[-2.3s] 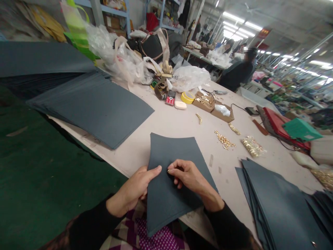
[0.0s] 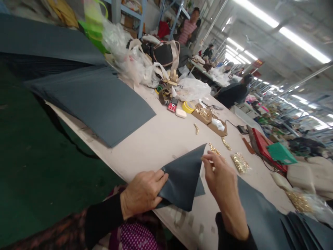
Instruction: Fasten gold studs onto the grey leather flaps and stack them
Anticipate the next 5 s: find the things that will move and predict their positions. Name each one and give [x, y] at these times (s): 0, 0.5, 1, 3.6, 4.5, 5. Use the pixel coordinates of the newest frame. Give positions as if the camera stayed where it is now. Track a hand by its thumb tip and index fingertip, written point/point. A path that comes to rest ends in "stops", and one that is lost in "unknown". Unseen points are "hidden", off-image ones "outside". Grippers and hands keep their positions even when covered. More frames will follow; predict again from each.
grey leather flap: [182, 181] [178, 175] [181, 176] hidden outside outside
grey leather flap: [101, 103] [101, 103] [101, 103] [125, 140] [142, 172] [147, 167]
gold stud: hidden hidden hidden hidden [143, 175] [154, 168]
left hand: [161, 192]/[169, 176] [160, 194]/[167, 180] [156, 189]/[168, 178] [146, 172]/[145, 172] [135, 181]/[142, 172] [126, 186]/[136, 174]
right hand: [203, 159]/[200, 159] [167, 171]/[165, 175] [166, 169]/[168, 171] unknown

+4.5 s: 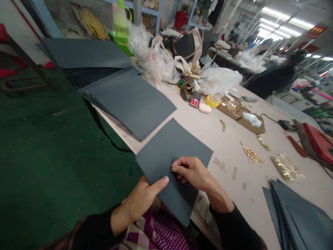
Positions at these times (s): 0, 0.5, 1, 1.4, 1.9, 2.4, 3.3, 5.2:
grey leather flap: [173, 167] [173, 162] [190, 167] [197, 173] hidden hidden [205, 180] outside
gold stud: [172, 169] [193, 165] hidden hidden hidden hidden hidden hidden
left hand: [167, 175]/[171, 167] [156, 178]/[164, 167] [176, 178]/[189, 165] [173, 181]/[189, 172] unknown
right hand: [174, 168]/[173, 171] [183, 162]/[187, 162] [188, 165]/[191, 166] [234, 164]/[230, 162] [255, 161]/[251, 162] [257, 159]/[253, 161] [189, 171]/[186, 173] outside/[325, 235]

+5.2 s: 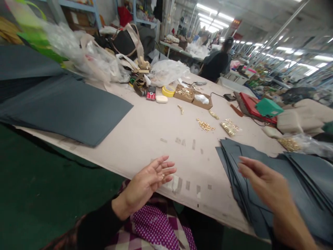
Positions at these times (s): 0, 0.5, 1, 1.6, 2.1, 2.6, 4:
grey leather flap: [75, 108] [75, 108] [75, 108] [75, 108] [75, 108] [83, 118] [156, 155]
gold stud: [163, 176] [153, 169] hidden hidden hidden hidden hidden
left hand: [164, 177]/[168, 158] [156, 168]/[159, 153] [152, 161]/[155, 152] [150, 158]/[153, 151] [127, 151]/[129, 143] [80, 165]/[91, 163] [131, 171]/[146, 153]
right hand: [243, 167]/[241, 162] [163, 173]/[156, 169] [154, 169]/[148, 165] [151, 166]/[146, 162] [132, 153]/[128, 151] [102, 136]/[99, 141] [148, 148]/[152, 149]

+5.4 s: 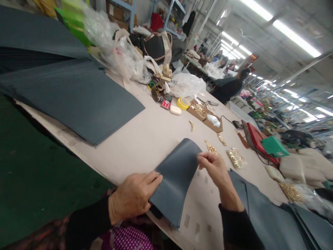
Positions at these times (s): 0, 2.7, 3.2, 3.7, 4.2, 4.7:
grey leather flap: [176, 179] [270, 229] stops
grey leather flap: [86, 104] [86, 104] [86, 104] [125, 155] [150, 188] [154, 187]
left hand: [143, 198]/[162, 179] [171, 176]/[183, 179] [141, 142]/[147, 139] [156, 198]/[153, 184] [121, 215]/[125, 207] [144, 187]/[151, 183]
right hand: [198, 157]/[197, 158] [187, 215]/[178, 204] unknown

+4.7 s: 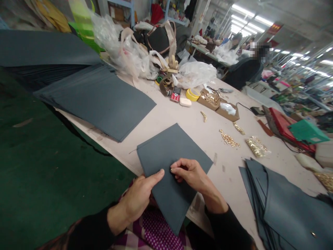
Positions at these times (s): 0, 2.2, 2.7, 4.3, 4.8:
grey leather flap: [173, 172] [194, 173] [191, 177] [193, 174] [220, 178]
left hand: [164, 172]/[169, 170] [162, 186]/[180, 169] [174, 189]/[179, 173] [167, 185]/[180, 174] unknown
right hand: [171, 169]/[172, 171] [229, 137]/[225, 140] [182, 166]/[181, 170] [175, 166]/[178, 165] [231, 186]/[235, 165]

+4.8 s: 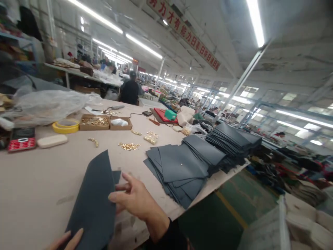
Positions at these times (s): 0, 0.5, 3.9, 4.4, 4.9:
grey leather flap: [95, 205] [179, 172] [179, 179] [181, 174] [176, 164]
stack of studded grey leather flaps: [174, 174] [174, 174] [175, 184] [179, 176] [174, 165]
right hand: [106, 201]/[120, 173] [197, 159]/[189, 151] [184, 157]/[185, 157] stops

